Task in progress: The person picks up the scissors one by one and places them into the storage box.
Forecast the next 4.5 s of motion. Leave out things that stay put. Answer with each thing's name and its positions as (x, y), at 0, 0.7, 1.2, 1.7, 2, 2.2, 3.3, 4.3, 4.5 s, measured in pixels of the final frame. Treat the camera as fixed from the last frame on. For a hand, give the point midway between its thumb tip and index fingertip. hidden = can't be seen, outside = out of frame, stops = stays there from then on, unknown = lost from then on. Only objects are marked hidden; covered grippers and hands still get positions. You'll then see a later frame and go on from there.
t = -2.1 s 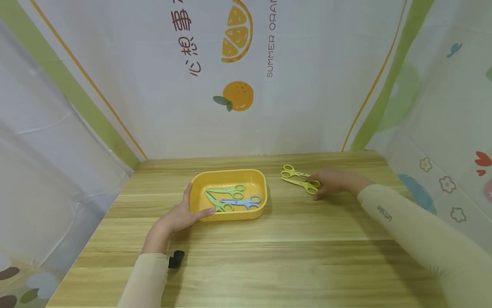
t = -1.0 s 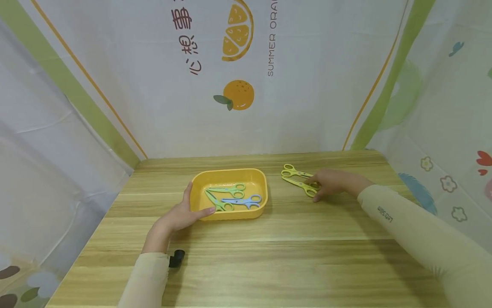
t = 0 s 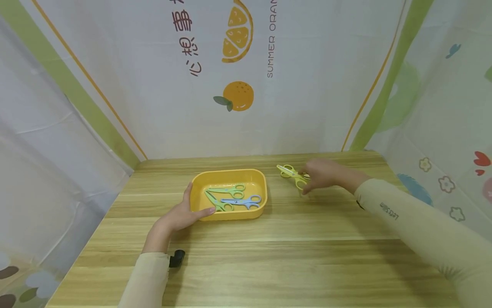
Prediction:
yellow scissors: (294, 176) (277, 174) (265, 173) (246, 174) (235, 172) (230, 176) (211, 200) stops
right hand: (300, 187) (281, 188) (265, 190) (244, 187) (234, 186) (234, 194) (210, 192) (246, 161) (255, 161)

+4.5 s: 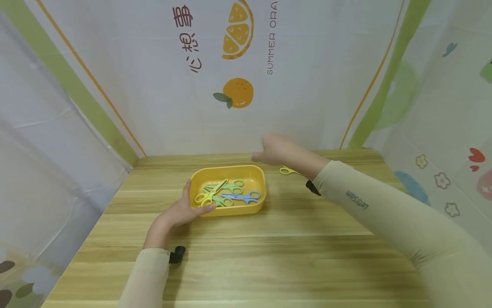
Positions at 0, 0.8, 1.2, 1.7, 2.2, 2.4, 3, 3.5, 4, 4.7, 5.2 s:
yellow scissors: (292, 171) (292, 171) (292, 171) (291, 170) (290, 169) (290, 169) (288, 172) (304, 185) (312, 180) (315, 180) (311, 173)
right hand: (255, 158) (279, 163) (281, 166) (282, 166) (282, 171) (281, 174) (278, 174) (291, 191) (313, 189) (313, 190) (311, 183)

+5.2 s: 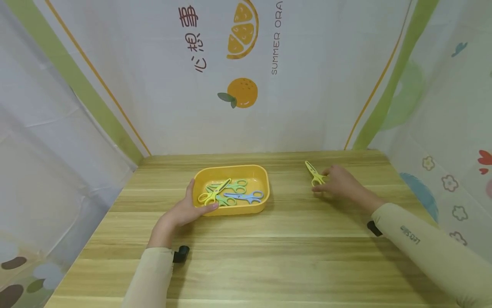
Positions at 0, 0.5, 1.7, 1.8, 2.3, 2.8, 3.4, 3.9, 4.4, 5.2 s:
yellow scissors: (315, 174) (309, 167) (287, 156) (283, 157) (270, 156) (252, 168) (245, 185) (244, 185) (245, 191) (245, 191)
right hand: (315, 184) (308, 176) (285, 167) (282, 167) (269, 169) (250, 178) (246, 196) (244, 192) (248, 186) (267, 182)

